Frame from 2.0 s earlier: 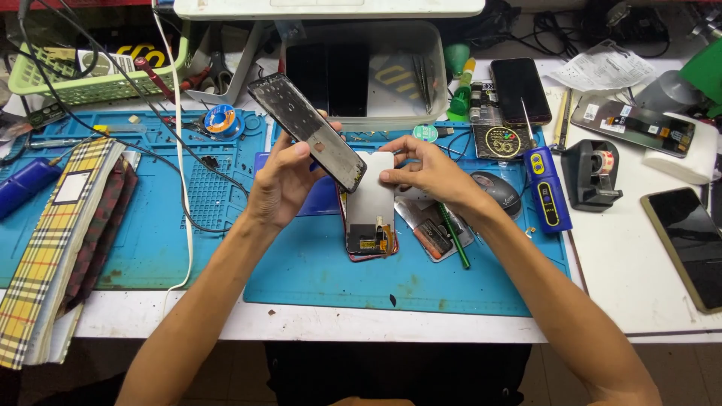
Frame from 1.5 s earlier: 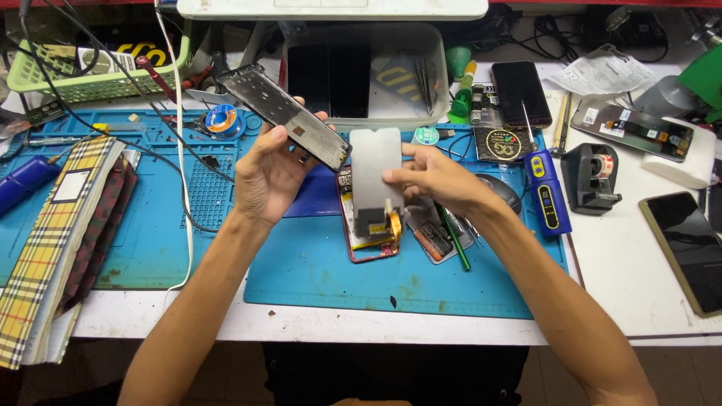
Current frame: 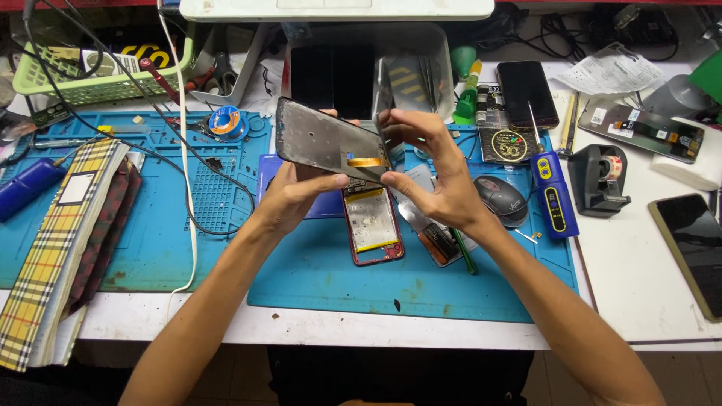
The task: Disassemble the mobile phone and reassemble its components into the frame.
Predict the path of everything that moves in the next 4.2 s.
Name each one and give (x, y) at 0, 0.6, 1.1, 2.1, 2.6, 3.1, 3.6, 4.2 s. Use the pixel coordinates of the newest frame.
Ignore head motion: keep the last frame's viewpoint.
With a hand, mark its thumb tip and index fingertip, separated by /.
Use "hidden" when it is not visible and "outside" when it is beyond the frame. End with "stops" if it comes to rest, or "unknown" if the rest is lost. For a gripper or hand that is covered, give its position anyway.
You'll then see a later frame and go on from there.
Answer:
phone midframe: (329, 142) (326, 140) (340, 154) (340, 156) (333, 145) (333, 150) (361, 142) (377, 189)
phone display panel with orange flex cable: (384, 121) (359, 145) (351, 147) (347, 150) (336, 139) (337, 145) hidden hidden
left hand: (350, 180)/(336, 112) (352, 189)/(331, 116) (359, 194)/(344, 120) (354, 180)/(345, 124) (324, 146)/(322, 120) (352, 167)/(332, 130) (350, 159)/(356, 136) (378, 175)/(375, 184)
right hand: (380, 175)/(394, 106) (366, 195)/(366, 136) (361, 200)/(359, 143) (358, 202)/(354, 149) (369, 182)/(378, 136) (369, 181)/(358, 156) (403, 156)/(385, 146) (378, 160)/(374, 153)

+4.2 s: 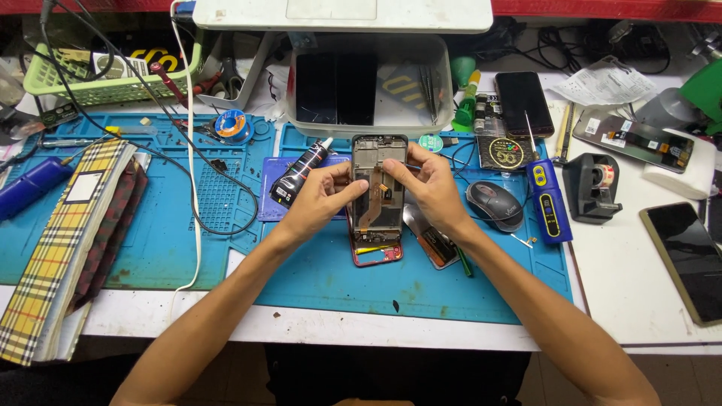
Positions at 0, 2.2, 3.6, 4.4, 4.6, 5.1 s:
phone midframe: (378, 189) (392, 187) (341, 164) (345, 166) stops
phone motherboard: (360, 185) (360, 185) (377, 194) stops
left hand: (379, 176)/(376, 185) (175, 239)/(241, 157) (341, 148)/(344, 131) (345, 153)/(350, 133) stops
right hand: (379, 161)/(375, 155) (397, 156)/(394, 152) (380, 204)/(380, 186) (382, 201)/(383, 190) stops

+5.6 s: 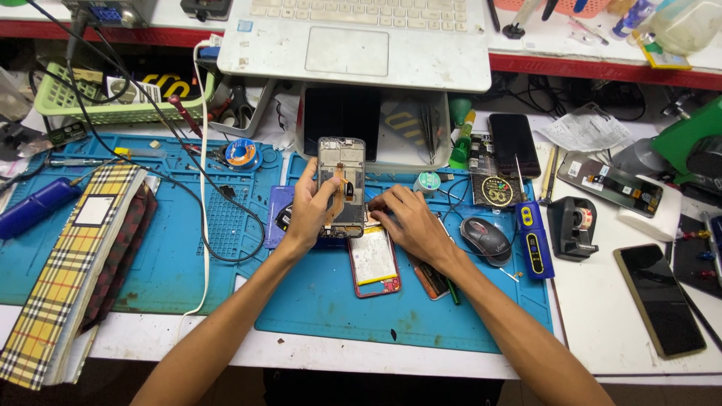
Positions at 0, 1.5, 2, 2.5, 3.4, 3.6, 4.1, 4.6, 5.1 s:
phone midframe: (342, 187) (338, 186) (334, 184) (336, 185) (353, 202) (355, 205) (359, 218) (362, 221) (361, 226)
phone motherboard: (372, 217) (369, 222) (374, 223) (386, 190) (418, 192) (405, 183) (399, 176) (393, 184) (384, 195)
left hand: (340, 175)/(344, 156) (336, 176)/(335, 148) (333, 171)/(335, 151) (334, 172)/(337, 151) (361, 187)/(364, 176) (365, 186)/(368, 179) (373, 196)/(375, 187) (373, 213)/(377, 194) (374, 205)/(375, 184)
right hand: (374, 214)/(372, 206) (380, 212)/(372, 212) (379, 226)/(370, 219) (404, 189)/(392, 184) (401, 187)/(410, 154) (397, 188)/(409, 166) (400, 186)/(409, 169) (398, 187)/(403, 174) (395, 191)/(397, 181)

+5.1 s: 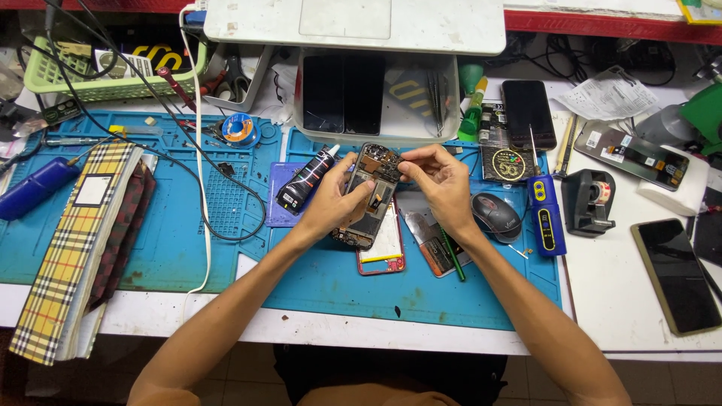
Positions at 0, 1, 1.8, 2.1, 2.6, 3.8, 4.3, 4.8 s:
phone midframe: (364, 201) (368, 202) (367, 208) (369, 210) (371, 223) (363, 213) (378, 198) (357, 194)
phone motherboard: (379, 164) (380, 169) (381, 173) (382, 175) (392, 191) (381, 176) (379, 161) (362, 159)
left hand: (379, 179)/(378, 157) (372, 165)/(385, 171) (370, 170)/(381, 185) (373, 173)/(383, 188) (389, 184)/(392, 198) (374, 172)/(380, 184) (378, 166)/(386, 161) (364, 170)/(367, 162)
right hand: (400, 163)/(402, 153) (398, 167)/(400, 159) (398, 168)/(391, 177) (398, 171)/(398, 186) (396, 174)/(395, 189) (397, 171)/(384, 173) (388, 179)/(390, 140) (393, 176)/(388, 149)

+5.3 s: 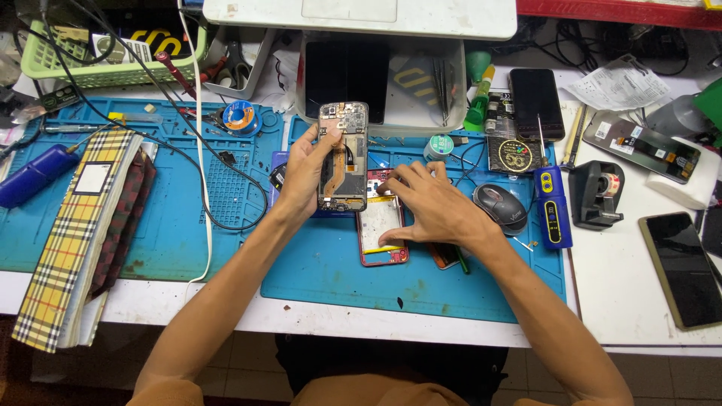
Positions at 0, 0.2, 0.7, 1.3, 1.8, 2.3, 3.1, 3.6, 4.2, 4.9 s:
phone midframe: (343, 157) (343, 154) (345, 148) (339, 147) (349, 165) (350, 169) (364, 172) (366, 169) (370, 168) (334, 138)
phone motherboard: (344, 118) (344, 116) (336, 112) (331, 111) (338, 133) (337, 137) (353, 139) (355, 135) (361, 132) (336, 98)
silver phone battery with yellow edges: (381, 226) (379, 225) (378, 225) (428, 178) (374, 174) (371, 178) (369, 183) (369, 179) (372, 179) (329, 151)
left hand: (343, 130)/(340, 123) (329, 126)/(337, 119) (340, 156)/(334, 115) (349, 141)/(330, 117) (363, 143)/(352, 129) (362, 140)/(358, 137) (373, 157)/(367, 142) (375, 164)/(363, 135) (376, 158)/(365, 129) (331, 134)/(330, 113)
right hand: (375, 243)/(387, 193) (375, 244)/(385, 193) (378, 255)/(386, 195) (429, 175)/(414, 170) (395, 180)/(401, 154) (387, 183)/(396, 156) (384, 182)/(391, 167) (390, 176)/(397, 158) (390, 177)/(392, 164) (391, 196)/(396, 195)

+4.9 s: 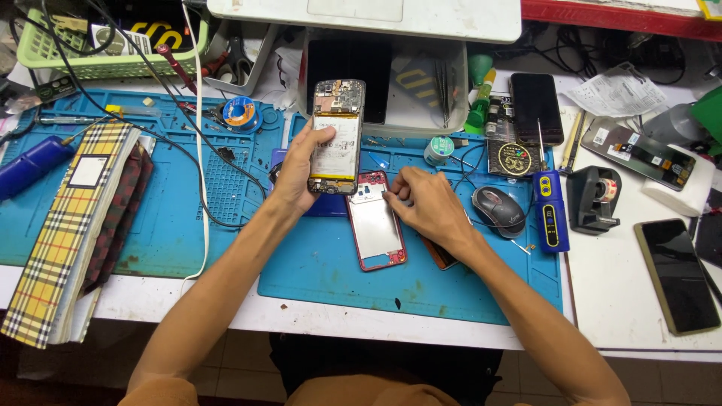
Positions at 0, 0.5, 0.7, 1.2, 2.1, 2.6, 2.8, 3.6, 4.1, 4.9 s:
phone midframe: (335, 136) (335, 138) (336, 138) (341, 138) (370, 164) (363, 156) (357, 151) (370, 157) hidden hidden
phone display panel with orange flex cable: hidden hidden hidden hidden hidden hidden hidden hidden (406, 180) (394, 198)
red phone back housing: (375, 221) (395, 186) (404, 186) (416, 146) (382, 153) (378, 147) (370, 143) (383, 150) (441, 158) (415, 168)
left hand: (332, 133)/(331, 111) (307, 119)/(349, 116) (313, 124)/(352, 117) (319, 122)/(355, 118) (374, 162)/(367, 124) (360, 151)/(345, 112) (344, 139)/(334, 106) (349, 145)/(348, 118) (382, 172)/(390, 156) (392, 186)/(402, 167)
right hand: (391, 196)/(396, 195) (401, 178)/(414, 134) (404, 174)/(398, 162) (441, 132)/(417, 114) (375, 191)/(380, 146) (360, 214)/(373, 147) (376, 196)/(374, 155) (395, 186)/(387, 164) (437, 173)/(435, 162) (412, 191)/(413, 172)

